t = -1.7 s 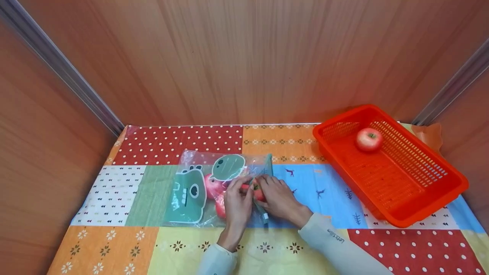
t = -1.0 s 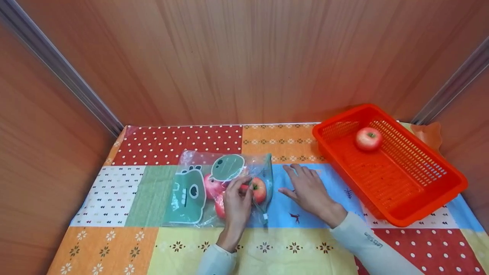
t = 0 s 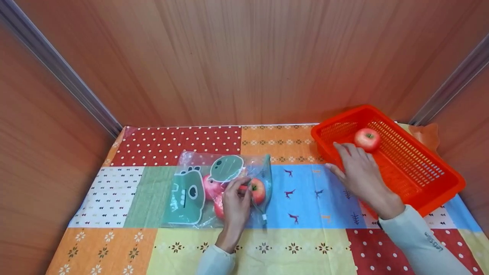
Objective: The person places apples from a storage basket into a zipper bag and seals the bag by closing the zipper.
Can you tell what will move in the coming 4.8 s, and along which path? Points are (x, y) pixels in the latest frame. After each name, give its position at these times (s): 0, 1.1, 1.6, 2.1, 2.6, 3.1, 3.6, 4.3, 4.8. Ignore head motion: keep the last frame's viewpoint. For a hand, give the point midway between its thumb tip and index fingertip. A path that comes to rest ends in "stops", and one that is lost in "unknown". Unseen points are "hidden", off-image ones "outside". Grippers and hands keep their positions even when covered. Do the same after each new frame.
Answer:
red apple: (367, 140) (367, 140) (367, 140) (364, 139) (364, 140) (364, 140) (364, 140) (362, 145) (360, 152)
right hand: (328, 156) (360, 146) (361, 142) (358, 144) (360, 144) (360, 143) (358, 146) (358, 148) (355, 151)

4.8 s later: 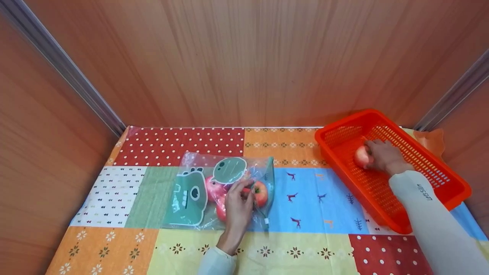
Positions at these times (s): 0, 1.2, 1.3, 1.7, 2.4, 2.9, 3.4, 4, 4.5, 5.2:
red apple: (364, 157) (363, 169) (363, 169) (364, 162) (355, 152) (332, 159) (312, 171) (293, 181) (281, 188) (275, 191)
right hand: (359, 155) (356, 166) (356, 168) (358, 162) (351, 156) (330, 162) (308, 173) (288, 183) (275, 190) (266, 189)

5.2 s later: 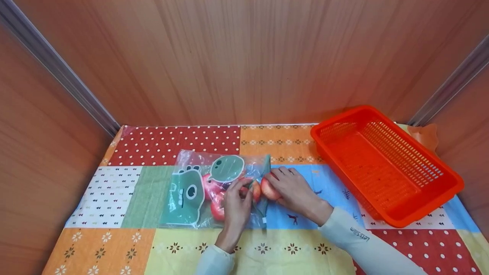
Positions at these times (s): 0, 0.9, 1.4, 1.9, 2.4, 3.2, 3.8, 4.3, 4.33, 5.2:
red apple: (272, 187) (262, 189) (260, 190) (259, 192) (258, 193) (256, 194) stops
right hand: (263, 186) (254, 189) (253, 189) (252, 190) (250, 189) (247, 193) (258, 182) (263, 164) (263, 164) (257, 159)

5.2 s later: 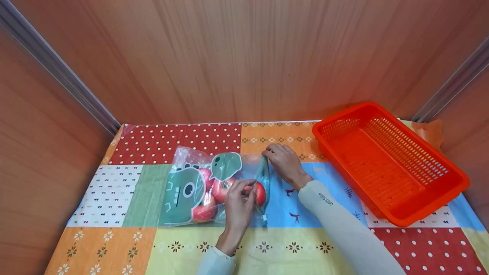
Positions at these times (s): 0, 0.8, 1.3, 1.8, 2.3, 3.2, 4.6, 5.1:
clear zipper bag with green dinosaur print: (214, 187) (214, 188) (215, 187) (215, 187) (217, 187) (228, 184) (250, 176) (257, 173)
red apple: (257, 193) (257, 193) (257, 193) (257, 193) (252, 194) (258, 196) (274, 177) (279, 174)
left hand: (252, 186) (255, 197) (251, 225) (247, 224) (251, 226) (246, 221) (245, 199) (243, 190)
right hand: (259, 157) (260, 156) (261, 157) (261, 157) (265, 158) (277, 159) (306, 159) (315, 159)

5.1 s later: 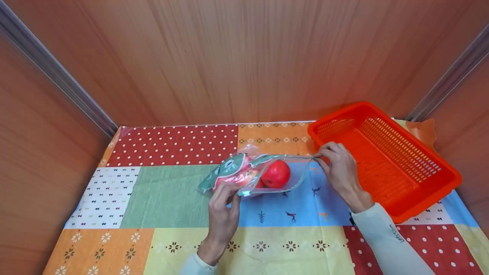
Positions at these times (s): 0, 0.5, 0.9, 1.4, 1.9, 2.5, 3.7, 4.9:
clear zipper bag with green dinosaur print: (254, 173) (262, 172) (272, 173) (280, 175) (286, 174) (290, 171) (293, 172) (309, 170)
red apple: (276, 173) (280, 171) (284, 170) (291, 169) (295, 169) (297, 173) (298, 178) (311, 178)
left hand: (240, 190) (239, 183) (236, 179) (236, 174) (236, 169) (235, 163) (237, 159) (238, 155)
right hand: (311, 159) (319, 158) (326, 158) (338, 156) (350, 153) (358, 151) (360, 139) (246, 155)

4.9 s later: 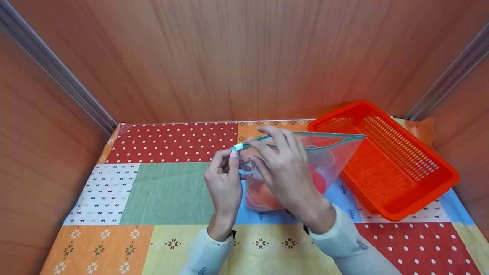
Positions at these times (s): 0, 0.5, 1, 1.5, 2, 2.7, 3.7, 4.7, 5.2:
clear zipper bag with green dinosaur print: (307, 168) (308, 168) (312, 169) (276, 173) (285, 174) (292, 173) (291, 173) (291, 174) (292, 180)
red apple: (309, 176) (306, 173) (311, 175) (301, 177) (291, 178) (296, 176) (298, 175) (297, 175) (299, 180)
left hand: (236, 153) (238, 153) (239, 154) (238, 155) (238, 155) (236, 156) (231, 156) (229, 157) (232, 163)
right hand: (243, 152) (235, 148) (244, 145) (253, 142) (264, 141) (281, 140) (321, 135) (348, 134) (359, 146)

